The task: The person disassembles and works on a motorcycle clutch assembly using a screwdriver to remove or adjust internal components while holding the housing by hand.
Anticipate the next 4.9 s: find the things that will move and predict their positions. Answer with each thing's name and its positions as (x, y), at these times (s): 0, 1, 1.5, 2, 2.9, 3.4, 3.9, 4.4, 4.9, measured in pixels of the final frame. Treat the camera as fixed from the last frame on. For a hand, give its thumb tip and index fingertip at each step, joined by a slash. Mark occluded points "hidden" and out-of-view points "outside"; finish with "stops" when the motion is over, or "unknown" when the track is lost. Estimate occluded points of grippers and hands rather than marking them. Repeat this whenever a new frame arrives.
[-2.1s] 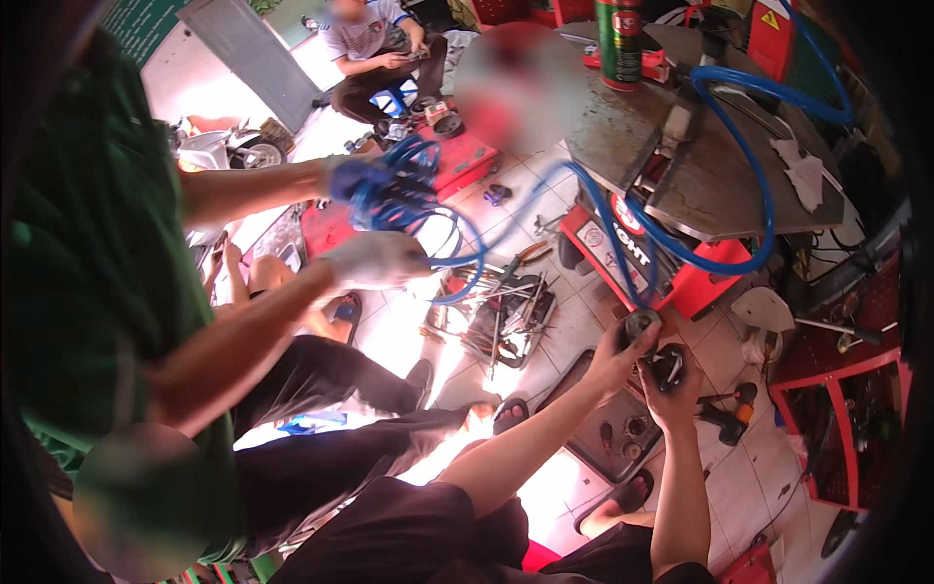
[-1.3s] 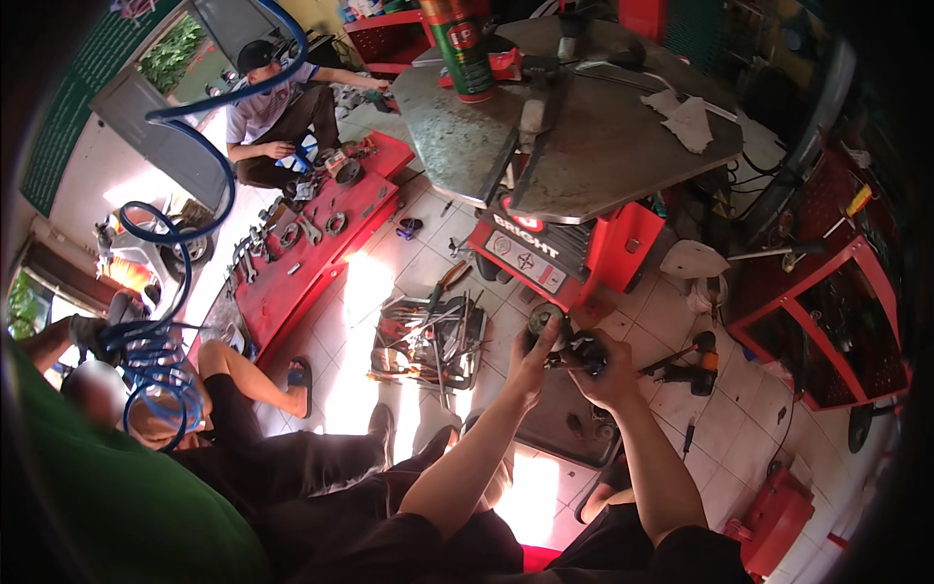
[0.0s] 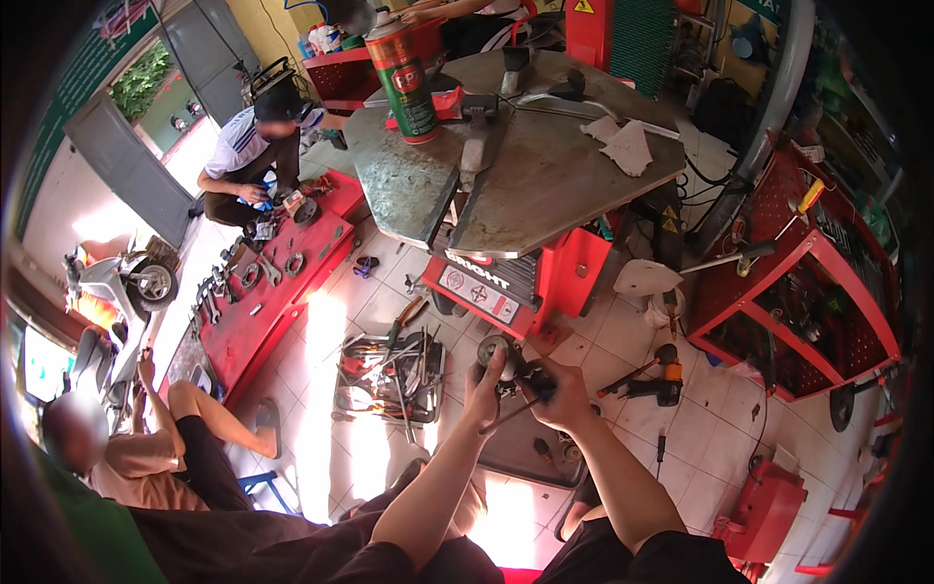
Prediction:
dark metal clutch housing assembly: (504, 364) (509, 362) (511, 365) (502, 357) (461, 352) (461, 351) (493, 366) (496, 372) (517, 378)
long blue-handled screwdriver: (533, 401) (535, 397) (543, 387) (545, 389) (550, 392) (592, 366) (612, 351) (596, 355) (577, 363)
left hand: (496, 351)/(506, 346) (499, 350)/(513, 347) (503, 349)/(516, 348) (493, 344)/(505, 344) (438, 334)/(460, 346) (440, 331)/(462, 339) (510, 364)/(507, 359) (512, 371)/(509, 365) (526, 382)/(531, 379)
right hand: (518, 388)/(528, 369) (525, 383)/(534, 371) (523, 385)/(532, 374) (530, 381)/(541, 366) (558, 377)/(532, 356) (565, 376)/(562, 360) (592, 361)/(589, 353) (574, 364)/(572, 363) (549, 383)/(551, 370)

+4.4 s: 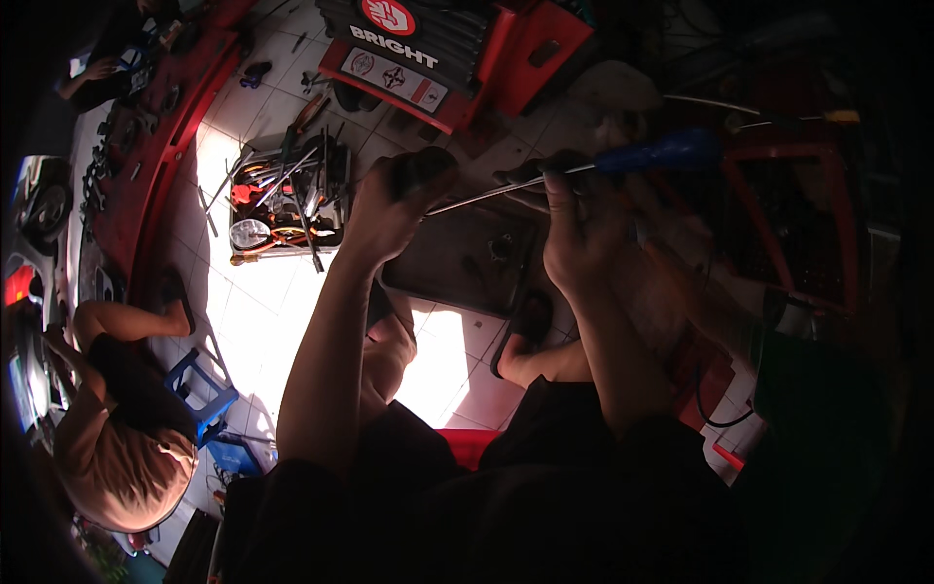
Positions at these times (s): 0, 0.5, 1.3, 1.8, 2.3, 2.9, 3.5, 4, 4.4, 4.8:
dark metal clutch housing assembly: (420, 177) (453, 186) (457, 192) (454, 192) (475, 198) (461, 196) (418, 171) (404, 161) (441, 159) (487, 159)
long blue-handled screwdriver: (587, 166) (562, 173) (582, 169) (587, 159) (581, 168) (588, 169) (623, 165) (557, 206) (503, 223) (512, 219)
left hand: (446, 176)/(439, 167) (466, 192)/(471, 188) (476, 200)/(470, 200) (475, 190)/(480, 188) (494, 199)/(494, 199) (486, 191)/(484, 198) (366, 136)/(430, 123) (346, 141)/(402, 117) (369, 145)/(451, 128) (391, 147)/(481, 145)
right hand: (551, 174)/(548, 172) (515, 199)/(516, 178) (531, 195)/(527, 164) (532, 189)/(519, 166) (515, 200)/(516, 192) (509, 198)/(516, 191) (598, 157)/(591, 140) (523, 168)/(504, 161) (442, 244)/(476, 188) (465, 213)/(510, 142)

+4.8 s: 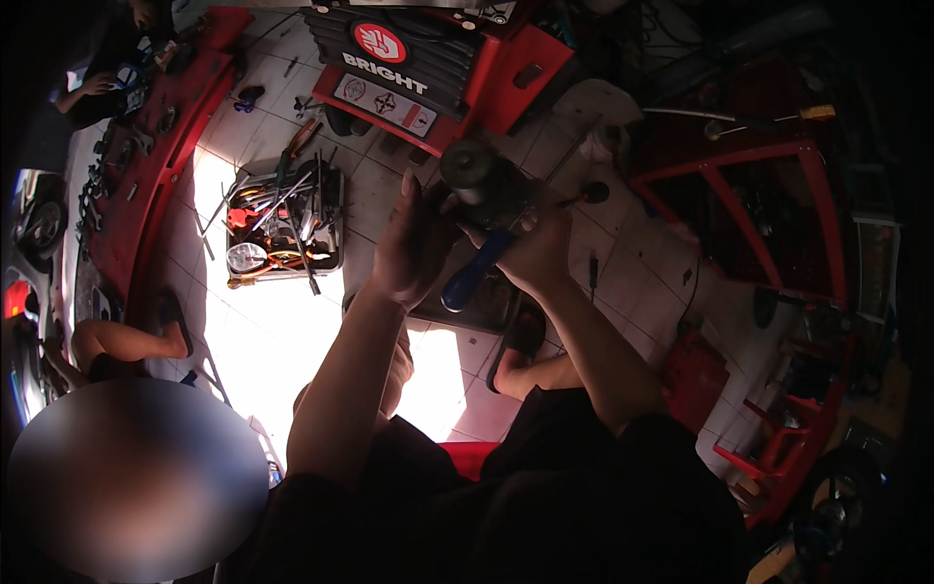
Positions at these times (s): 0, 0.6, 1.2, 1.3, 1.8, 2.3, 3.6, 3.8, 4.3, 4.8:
dark metal clutch housing assembly: (479, 181) (448, 229) (313, 170) (313, 163) (344, 165) (340, 176) (408, 187) (413, 186) (428, 197) (431, 192)
long blue-handled screwdriver: (504, 237) (512, 242) (422, 286) hidden hidden hidden (478, 193) (479, 189) (488, 194) (486, 209)
left hand: (390, 172)/(472, 168) (442, 246)/(460, 205) (282, 155)/(319, 152) (276, 150)/(314, 140) (295, 151)/(334, 146) (300, 155)/(338, 149) (434, 189)/(415, 154) (443, 189)/(413, 155) (456, 191)/(424, 162) (451, 185)/(432, 161)
right hand: (459, 232)/(499, 164) (474, 273)/(475, 206) (424, 294)/(435, 291) (415, 302)/(428, 296) (392, 298)/(402, 295) (399, 295)/(405, 295) (439, 218)/(449, 206) (440, 219)/(450, 204) (441, 223)/(461, 197) (449, 221)/(476, 206)

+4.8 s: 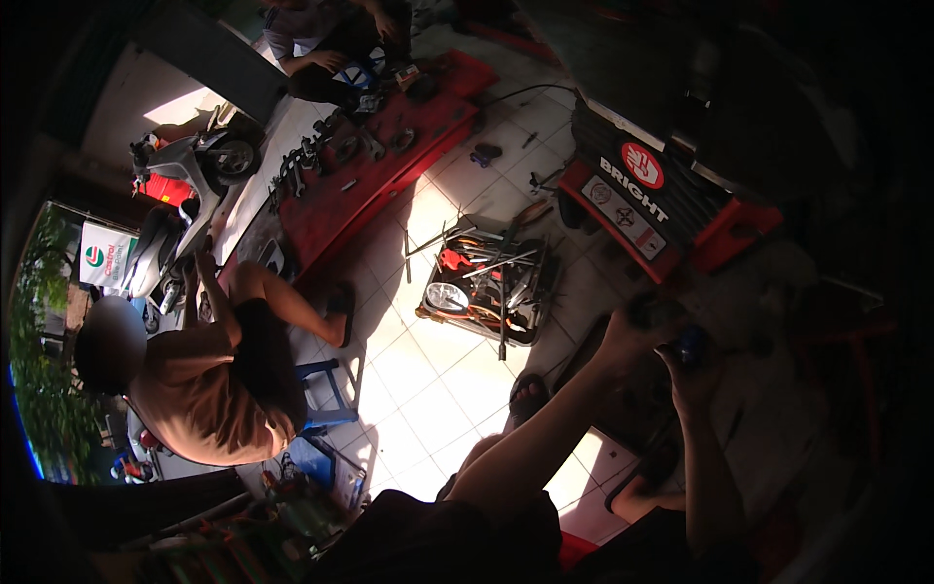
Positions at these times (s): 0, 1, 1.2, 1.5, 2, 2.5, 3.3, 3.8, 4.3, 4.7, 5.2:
dark metal clutch housing assembly: (655, 320) (664, 307) (660, 310) (663, 309) (665, 308) (668, 309) (645, 319) (636, 314) (637, 313) (637, 317) (650, 328)
long blue-handled screwdriver: (689, 347) (704, 336) (701, 338) (701, 337) (701, 335) (703, 336) (669, 337) (741, 338) (754, 343) (742, 336) (747, 330)
left hand: (679, 322)/(663, 293) (684, 304)/(676, 289) (682, 303)/(673, 295) (685, 308)/(679, 293) (687, 311)/(674, 293) (688, 310)/(676, 296) (661, 312)/(664, 300) (660, 314)/(645, 299) (662, 317)/(651, 298) (656, 322)/(651, 308) (672, 335)/(669, 326)
right hand: (659, 348)/(681, 342) (682, 343)/(697, 323) (682, 343)/(692, 324) (682, 343)/(691, 326) (683, 343)/(691, 324) (679, 346)/(690, 324) (665, 354)/(680, 335) (725, 347)/(731, 331) (742, 340)/(740, 345) (728, 339)/(734, 339) (730, 337)/(720, 340)

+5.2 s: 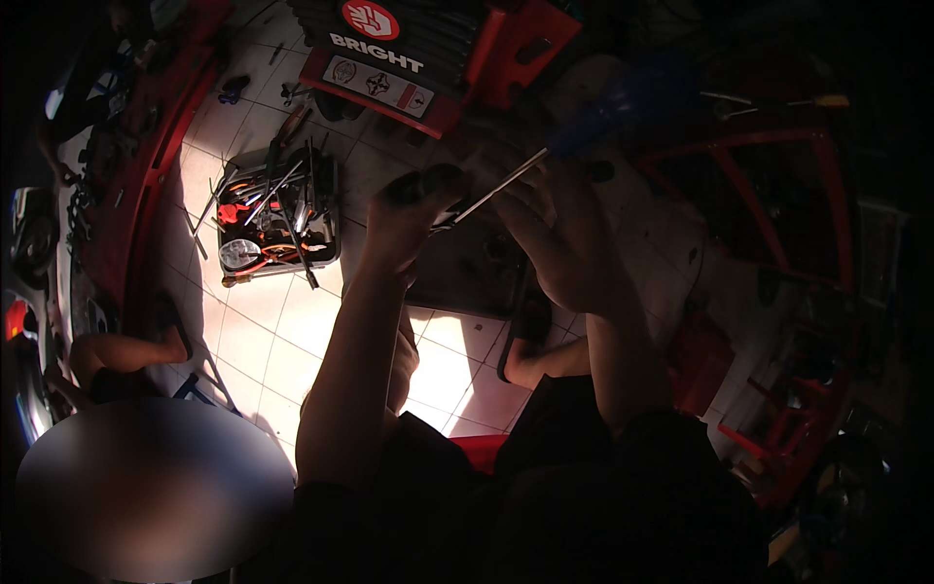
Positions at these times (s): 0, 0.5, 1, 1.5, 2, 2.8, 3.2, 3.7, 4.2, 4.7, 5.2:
dark metal clutch housing assembly: (426, 191) (423, 192) (428, 192) (429, 195) (433, 199) (458, 201) (467, 206) (481, 209) (459, 188) (385, 199) (390, 190)
long blue-handled screwdriver: (547, 150) (560, 155) (551, 160) (509, 167) (547, 166) (562, 179) (591, 216) (594, 227) (585, 228) (579, 226) (570, 224)
left hand: (457, 190)/(453, 180) (455, 186)/(453, 177) (459, 189)/(458, 180) (458, 193)/(459, 182) (465, 192)/(466, 181) (492, 195)/(477, 188) (500, 205)/(476, 191) (515, 214)/(482, 201) (495, 192)/(441, 165) (420, 186)/(411, 160) (419, 178)/(403, 165)
right hand: (519, 167)/(509, 175) (498, 217)/(513, 160) (496, 214)/(497, 172) (476, 217)/(488, 156) (503, 193)/(515, 194) (529, 230)/(533, 209) (633, 253)/(628, 216) (658, 210)/(654, 221) (652, 212)/(627, 243) (603, 217)/(566, 212) (600, 122)/(566, 124)

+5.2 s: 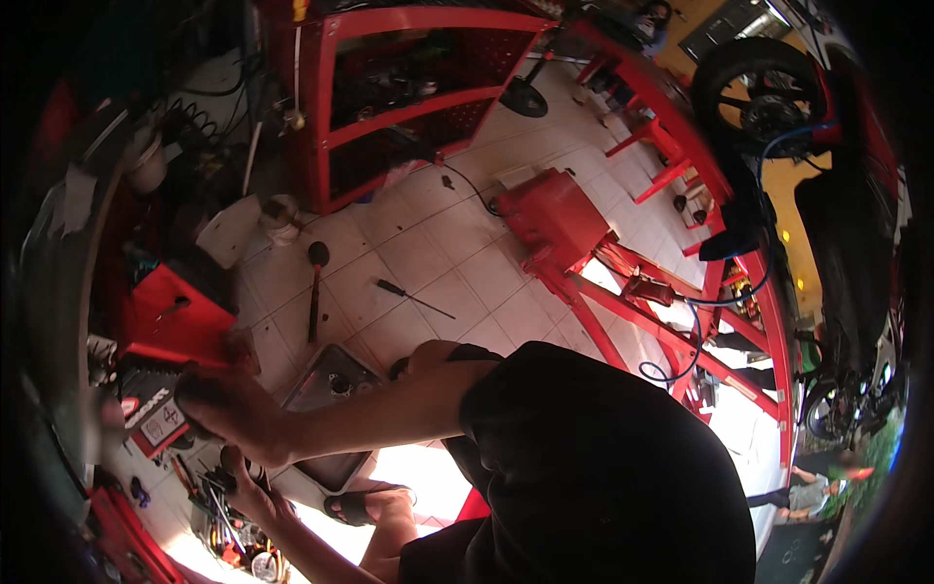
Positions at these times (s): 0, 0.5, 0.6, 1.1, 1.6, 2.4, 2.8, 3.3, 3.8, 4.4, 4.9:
dark metal clutch housing assembly: (238, 472) (222, 473) (226, 484) (223, 460) (225, 467) (221, 466) (222, 467) (220, 471) (223, 472) (221, 490) (201, 504)
long blue-handled screwdriver: (248, 458) (232, 483) (236, 489) (238, 461) (241, 462) (245, 467) (244, 487) (256, 489) (232, 489) (236, 450) (224, 442)
left hand: (235, 453)/(227, 447) (224, 459)/(215, 461) (227, 458)/(214, 465) (226, 448)/(209, 468) (230, 448)/(206, 465) (227, 448)/(205, 466) (228, 449)/(204, 468) (223, 449)/(207, 472) (227, 454)/(205, 469) (222, 471)/(214, 475) (214, 482)/(169, 493)
right hand: (186, 412)/(192, 416) (243, 445)/(241, 457) (251, 450)/(250, 463) (247, 419)/(249, 434) (245, 413)/(256, 436) (252, 418)/(263, 443) (252, 451)/(268, 463) (260, 450)/(283, 478) (239, 451)/(249, 462) (237, 389)/(225, 405) (253, 375)/(250, 408)

